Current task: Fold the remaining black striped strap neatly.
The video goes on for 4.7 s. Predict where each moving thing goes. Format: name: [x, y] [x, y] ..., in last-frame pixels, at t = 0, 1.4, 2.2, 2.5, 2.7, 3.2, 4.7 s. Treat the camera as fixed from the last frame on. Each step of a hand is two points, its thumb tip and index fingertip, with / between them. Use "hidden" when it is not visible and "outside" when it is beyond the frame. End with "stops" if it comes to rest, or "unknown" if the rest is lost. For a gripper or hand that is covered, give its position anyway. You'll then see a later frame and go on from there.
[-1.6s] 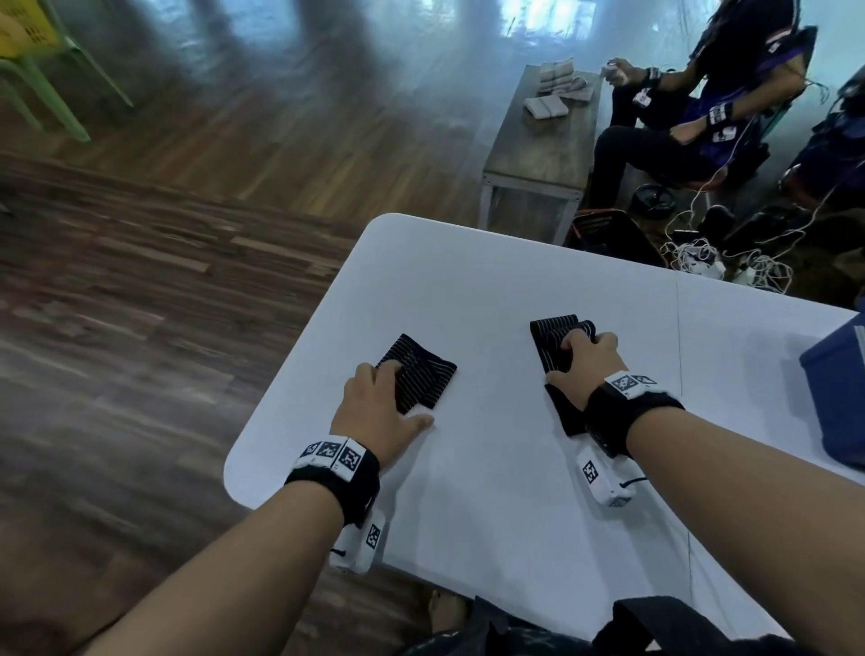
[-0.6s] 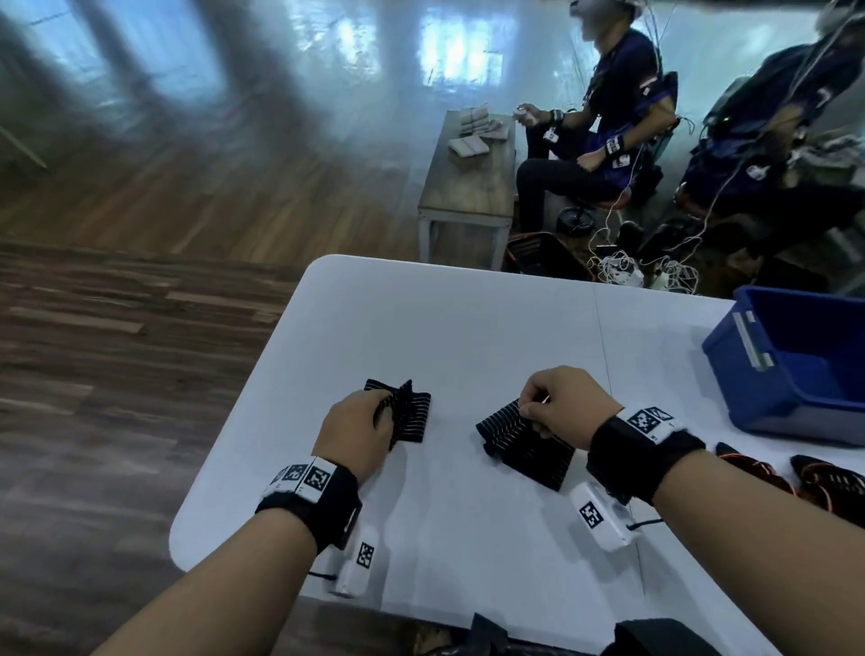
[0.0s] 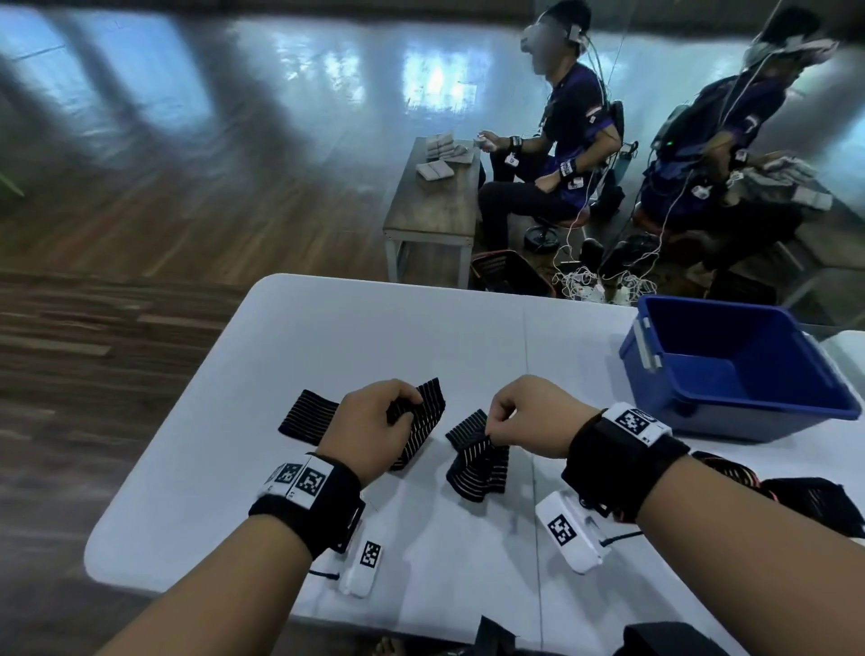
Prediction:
black striped strap: [422, 422] [521, 434] [533, 406] [532, 404] [534, 367] [496, 358] [474, 446]
left hand: [407, 415]/[421, 402] [480, 348]/[500, 348] [496, 342]/[509, 324] [518, 352]/[516, 293] [509, 303]/[509, 237] [458, 237]/[468, 184] [437, 459]/[434, 457]
right hand: [498, 428]/[505, 435] [528, 365]/[547, 356] [554, 315]/[569, 312] [549, 300]/[559, 295] [547, 312]/[567, 313] [506, 499]/[496, 472] [517, 602]/[513, 524]

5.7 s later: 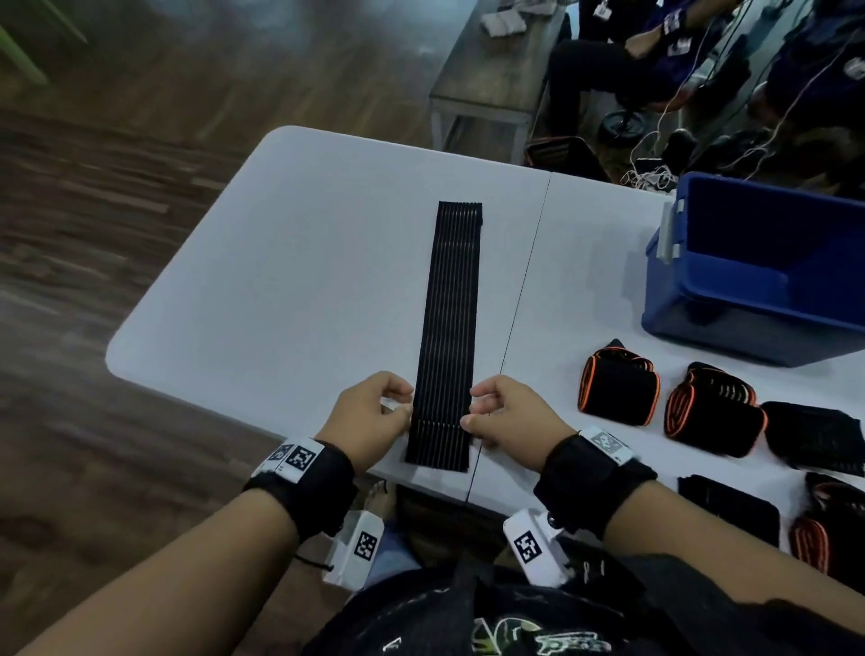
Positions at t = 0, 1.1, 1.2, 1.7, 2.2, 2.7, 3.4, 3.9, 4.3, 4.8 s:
black striped strap: [450, 331] [448, 338] [447, 347] [448, 348] [445, 351] [444, 338] [444, 338] [444, 329] stops
left hand: [406, 405]/[412, 396] [418, 441]/[424, 424] [420, 439]/[423, 427] [422, 440]/[424, 426] [410, 502]/[417, 457] [424, 429]/[414, 431] [423, 422]/[422, 420] [423, 436]/[424, 406] [416, 430]/[422, 416] [420, 398]/[398, 415]
right hand: [458, 422]/[469, 398] [453, 445]/[463, 456] [459, 436]/[466, 446] [463, 430]/[470, 418] [456, 437]/[456, 423] [454, 428]/[460, 431] [444, 436]/[459, 423] [457, 421]/[458, 407] [452, 440]/[452, 416] [463, 400]/[476, 381]

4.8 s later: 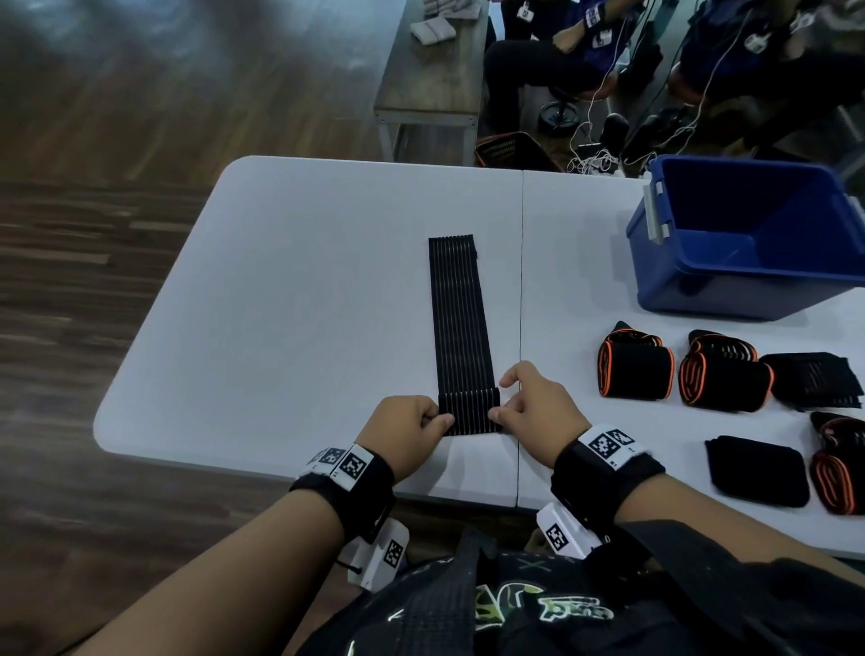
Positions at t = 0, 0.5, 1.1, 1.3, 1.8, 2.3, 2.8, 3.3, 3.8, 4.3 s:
black striped strap: [461, 338] [461, 340] [460, 343] [460, 354] [464, 363] [462, 368] [466, 381] [466, 398] stops
left hand: [449, 413]/[429, 435] [452, 417]/[445, 383] [446, 406]/[422, 433] [448, 410]/[415, 438] [453, 419]/[446, 395] [445, 437]/[445, 402] [442, 424]/[430, 454] [448, 431]/[435, 433] [444, 455]/[443, 411] [451, 411]/[436, 443]
right hand: [493, 407]/[502, 386] [477, 422]/[481, 384] [491, 400]/[510, 426] [491, 408]/[511, 430] [488, 415]/[492, 387] [491, 434]/[492, 392] [494, 420]/[506, 436] [492, 424]/[512, 438] [499, 458]/[497, 400] [490, 399]/[510, 425]

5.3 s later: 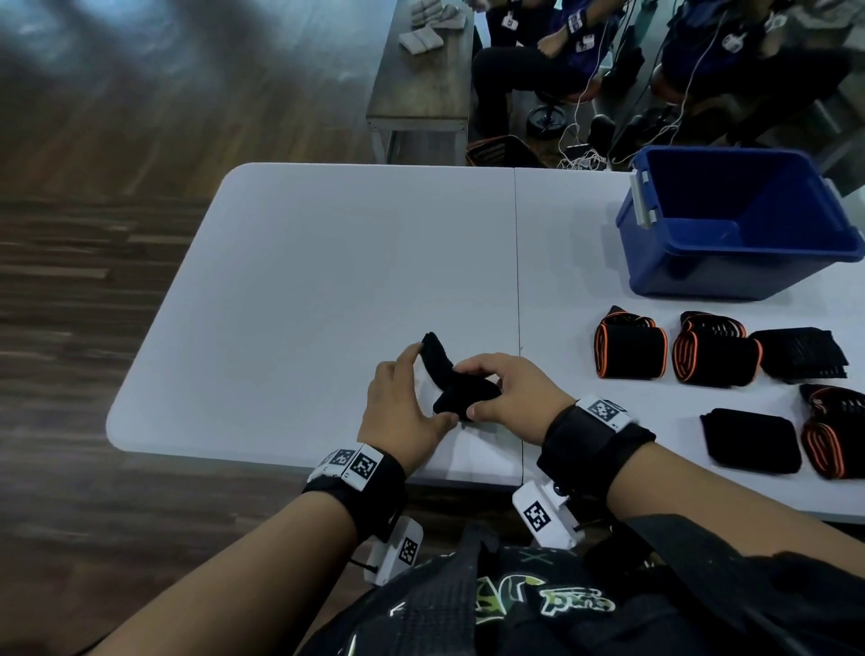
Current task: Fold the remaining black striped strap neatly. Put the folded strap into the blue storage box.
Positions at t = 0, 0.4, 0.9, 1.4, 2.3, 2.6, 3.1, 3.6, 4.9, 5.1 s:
black striped strap: [457, 384] [461, 387] [475, 394] [486, 414] [546, 424] [558, 435] [609, 434] [630, 425] stops
left hand: [455, 413]/[419, 345] [458, 418]/[453, 363] [463, 411]/[460, 373] [474, 428]/[466, 380] [528, 445]/[541, 409] [546, 433]/[571, 423] [600, 406]/[586, 405] [619, 395]/[606, 397] [681, 225]/[666, 199] [681, 224]/[671, 196]
right hand: [473, 414]/[455, 374] [487, 407]/[463, 382] [496, 410]/[496, 372] [506, 439]/[512, 403] [573, 445]/[574, 409] [577, 448]/[589, 425] [634, 435]/[640, 431] [655, 426]/[675, 433] [858, 345]/[836, 317] [821, 352]/[798, 316]

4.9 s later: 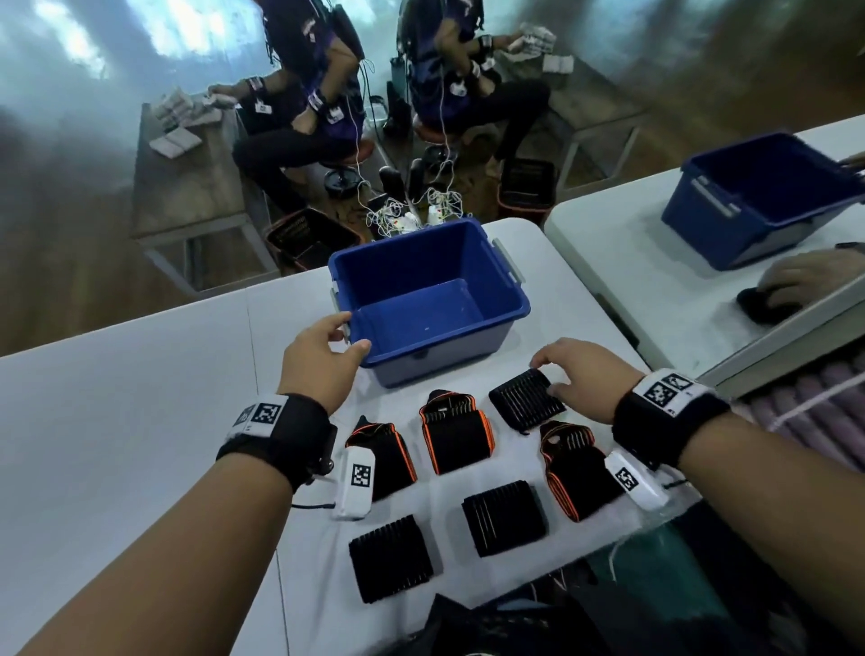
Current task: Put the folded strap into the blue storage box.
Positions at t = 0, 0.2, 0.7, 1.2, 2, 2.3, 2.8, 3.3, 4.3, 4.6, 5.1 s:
black striped strap: [526, 400] [528, 400] [529, 407] [476, 282] [412, 351] [411, 354] stops
black wrap with orange trim: [580, 473] [580, 473] [580, 473] [580, 473] [580, 473] [580, 473] [580, 473] [571, 472] [481, 310] [422, 288] [396, 320]
right hand: [551, 389]/[532, 366] [533, 401]/[512, 368] [533, 411]/[528, 391] [486, 286]/[458, 262] [412, 354]/[403, 342] [410, 354]/[408, 346] [495, 339]/[479, 320] [601, 503]/[544, 434] [478, 325]/[465, 291] [415, 306]/[412, 280] [398, 319]/[400, 296]

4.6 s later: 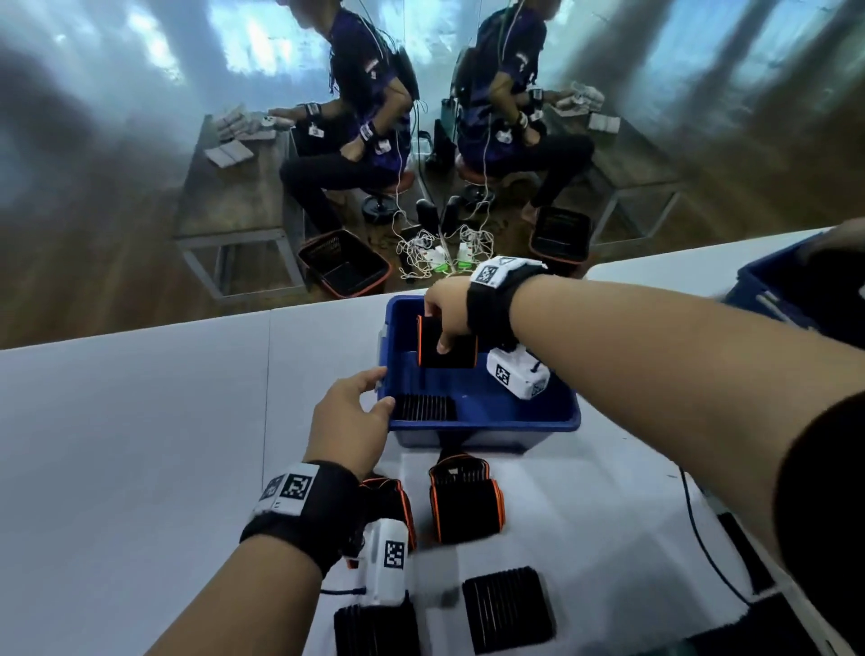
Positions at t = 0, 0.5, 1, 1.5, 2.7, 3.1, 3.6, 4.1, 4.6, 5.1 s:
black wrap with orange trim: [447, 341] [414, 367] [420, 370] [412, 380] stops
black wrap with orange trim: [466, 500] [466, 500] [466, 500] [466, 500] [470, 474] [451, 360] [418, 378] [421, 383] [428, 385] [428, 385]
left hand: [389, 396]/[387, 367] [386, 396]/[384, 367] [386, 395]/[382, 366] [389, 396]/[386, 366] [388, 396]/[384, 366] [390, 397]/[387, 366] [389, 395]/[384, 366] [390, 395]/[385, 367] [387, 398]/[376, 361] [389, 358]/[393, 335]
right hand: [439, 360]/[438, 331] [418, 367]/[424, 344] [409, 351]/[420, 338] [465, 464]/[448, 431] [470, 488]/[454, 460] [448, 378]/[443, 344] [417, 393]/[418, 365] [419, 405]/[421, 373] [433, 370]/[435, 335] [519, 559]/[507, 521]

